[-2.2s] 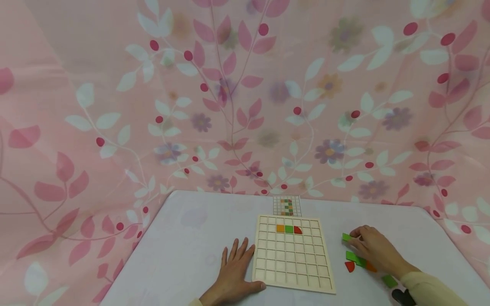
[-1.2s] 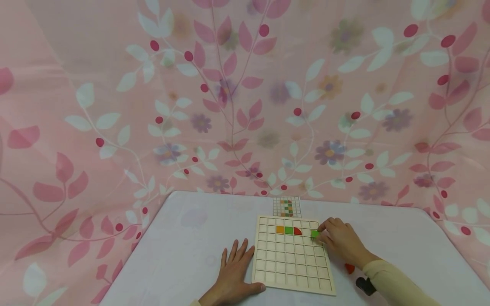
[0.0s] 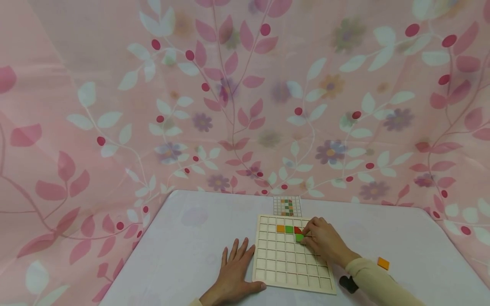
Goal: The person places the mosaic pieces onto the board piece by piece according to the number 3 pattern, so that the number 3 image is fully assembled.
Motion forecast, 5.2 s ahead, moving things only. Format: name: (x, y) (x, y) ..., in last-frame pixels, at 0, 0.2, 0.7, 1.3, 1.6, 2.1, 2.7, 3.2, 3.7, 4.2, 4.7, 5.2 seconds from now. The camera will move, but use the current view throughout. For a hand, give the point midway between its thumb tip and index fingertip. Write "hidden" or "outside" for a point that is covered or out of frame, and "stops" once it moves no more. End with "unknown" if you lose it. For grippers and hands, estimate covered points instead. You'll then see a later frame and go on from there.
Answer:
right hand: (301, 241) (301, 242) (301, 242) (300, 242) (300, 241) (299, 242) (299, 240) (306, 240) (334, 241) (373, 252) (386, 262) (387, 265)

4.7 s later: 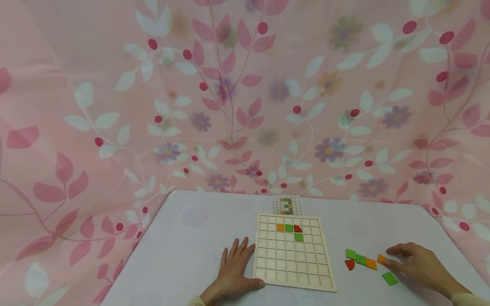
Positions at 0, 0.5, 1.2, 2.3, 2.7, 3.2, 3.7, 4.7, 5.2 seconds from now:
orange square mosaic tile: (383, 260) (383, 260) (382, 258) (382, 258) (382, 258) (376, 252) (357, 246) (320, 240) (307, 243)
right hand: (386, 259) (387, 262) (387, 261) (385, 262) (386, 261) (379, 256) (360, 249) (322, 242) (309, 245)

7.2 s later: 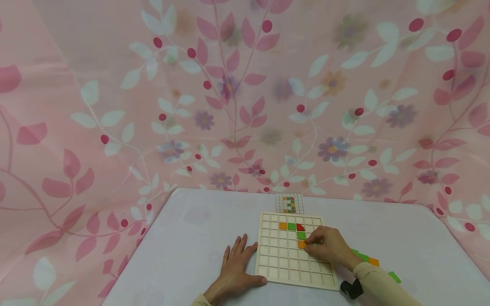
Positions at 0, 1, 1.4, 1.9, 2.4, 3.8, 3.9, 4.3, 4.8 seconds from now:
right hand: (304, 248) (304, 248) (304, 248) (304, 248) (329, 239) (355, 256) stops

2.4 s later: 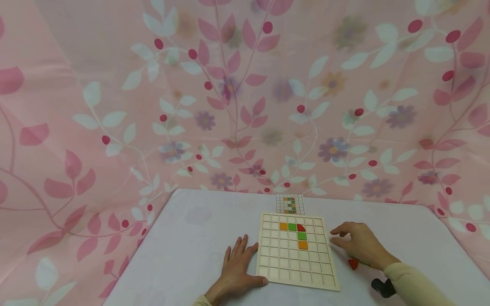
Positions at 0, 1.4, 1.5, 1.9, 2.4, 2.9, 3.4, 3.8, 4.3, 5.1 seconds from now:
green square mosaic tile: (355, 253) (355, 253) (355, 253) (354, 253) (354, 253) (353, 254) (351, 252) (348, 248) (338, 244) (317, 239)
right hand: (330, 240) (356, 256) (357, 257) (356, 257) (357, 258) (356, 259) (354, 258) (351, 253) (341, 248) (319, 242)

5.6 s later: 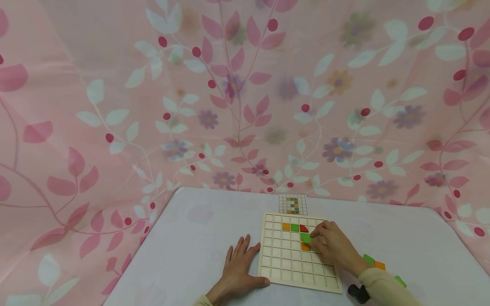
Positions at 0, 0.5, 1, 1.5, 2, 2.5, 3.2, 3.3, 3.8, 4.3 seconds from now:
green square mosaic tile: (306, 239) (299, 242) stops
right hand: (309, 243) (301, 246) (298, 247) (297, 248) (296, 249) (295, 247) (295, 247) (294, 247) (321, 240) (364, 255)

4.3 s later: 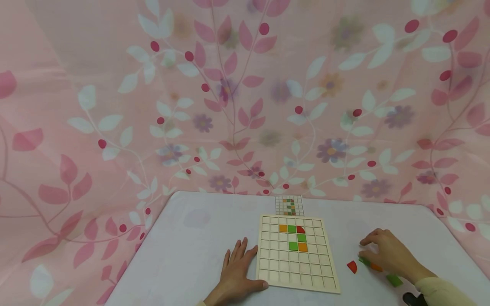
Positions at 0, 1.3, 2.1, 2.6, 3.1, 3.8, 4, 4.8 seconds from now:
green square mosaic tile: (364, 260) (364, 258) (358, 252) (347, 247) (333, 246) (313, 250) (309, 253) (304, 257)
right hand: (359, 254) (368, 265) (362, 259) (351, 253) (336, 251) (316, 257) (312, 258) (306, 261)

